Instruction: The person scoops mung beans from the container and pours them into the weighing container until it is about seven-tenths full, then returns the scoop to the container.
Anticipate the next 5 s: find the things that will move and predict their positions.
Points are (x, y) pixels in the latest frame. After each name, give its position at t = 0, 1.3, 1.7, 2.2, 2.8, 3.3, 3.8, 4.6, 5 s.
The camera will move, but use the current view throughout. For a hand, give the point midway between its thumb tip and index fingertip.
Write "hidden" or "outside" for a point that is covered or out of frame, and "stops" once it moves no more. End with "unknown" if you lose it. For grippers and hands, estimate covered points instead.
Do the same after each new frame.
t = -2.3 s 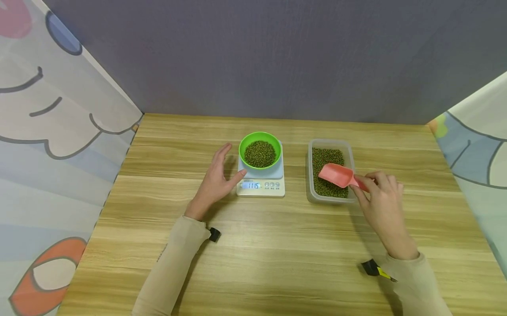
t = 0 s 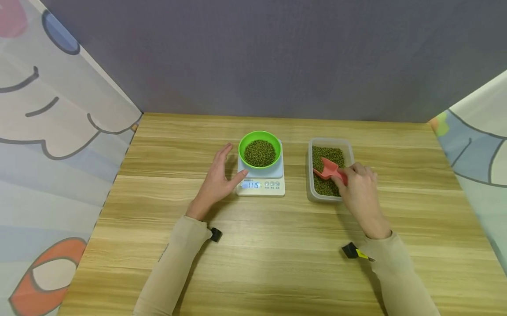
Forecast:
pink plastic scoop: (333, 171) (334, 165) (334, 165) (335, 163) (338, 162) (337, 158) (318, 153) (286, 148) (284, 145)
right hand: (340, 177) (343, 174) (344, 174) (345, 173) (350, 172) (350, 168) (331, 162) (298, 149) (294, 146)

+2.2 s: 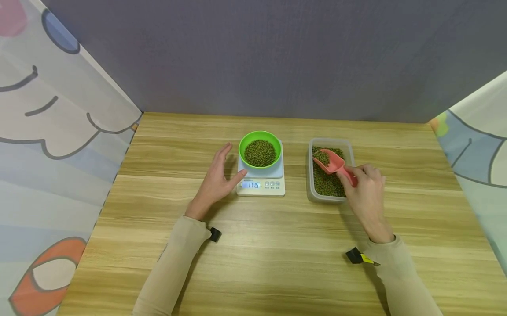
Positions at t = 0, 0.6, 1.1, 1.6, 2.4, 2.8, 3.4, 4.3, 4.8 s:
pink plastic scoop: (335, 163) (338, 162) (337, 158) (318, 153) (286, 148) (284, 145) (285, 143) (309, 152) (327, 155)
right hand: (345, 173) (350, 172) (350, 168) (331, 162) (299, 149) (295, 146) (299, 142) (324, 157) (343, 162)

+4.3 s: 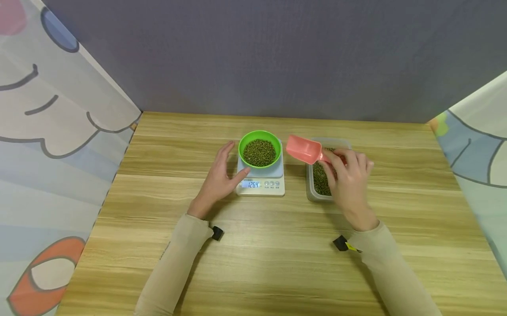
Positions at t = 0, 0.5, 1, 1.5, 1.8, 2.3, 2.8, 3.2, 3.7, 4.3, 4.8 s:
pink plastic scoop: (309, 152) (327, 155) (338, 158) (341, 164) (339, 168) (339, 172) (332, 168) (331, 166) stops
right hand: (324, 156) (342, 161) (354, 167) (356, 173) (354, 176) (353, 179) (342, 175) (339, 172) (339, 168) (342, 169) (344, 171)

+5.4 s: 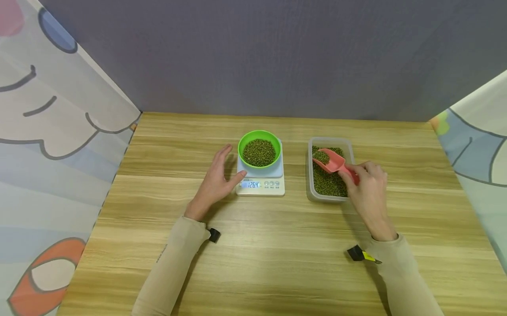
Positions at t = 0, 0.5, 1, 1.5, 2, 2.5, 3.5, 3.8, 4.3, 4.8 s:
pink plastic scoop: (335, 163) (336, 163) (338, 162) (340, 159) (331, 155) (311, 151) (286, 143) (285, 142) (287, 142) (295, 147)
right hand: (347, 171) (349, 170) (351, 171) (354, 168) (345, 164) (323, 159) (297, 143) (296, 143) (299, 143) (309, 150)

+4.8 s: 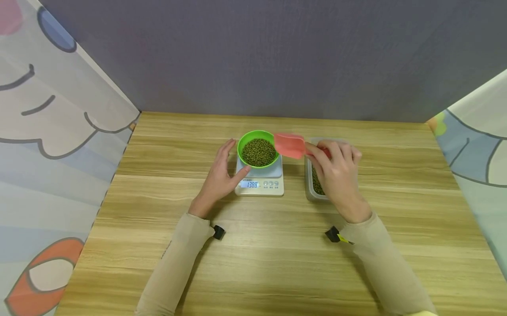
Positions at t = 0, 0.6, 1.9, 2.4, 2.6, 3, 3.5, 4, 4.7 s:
pink plastic scoop: (295, 147) (313, 154) (338, 165) (336, 167) (334, 165) stops
left hand: (240, 153) (237, 155) (225, 158) (223, 160) unknown
right hand: (308, 150) (329, 160) (352, 174) (349, 173) (346, 172) (339, 170) (336, 169) (337, 169) (342, 173)

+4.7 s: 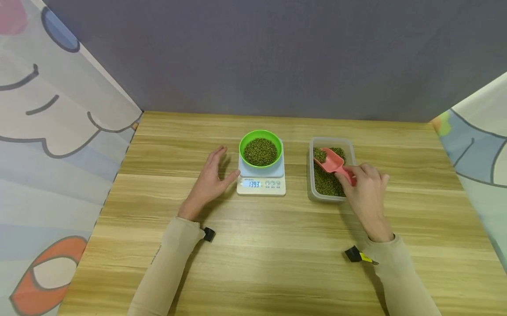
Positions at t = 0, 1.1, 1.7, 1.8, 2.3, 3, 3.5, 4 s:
pink plastic scoop: (334, 162) (339, 161) (331, 156) (327, 154) (306, 150) (290, 144) (290, 140) (287, 139)
right hand: (344, 173) (352, 173) (344, 165) (339, 164) (318, 159) (302, 147) (300, 141) (300, 141)

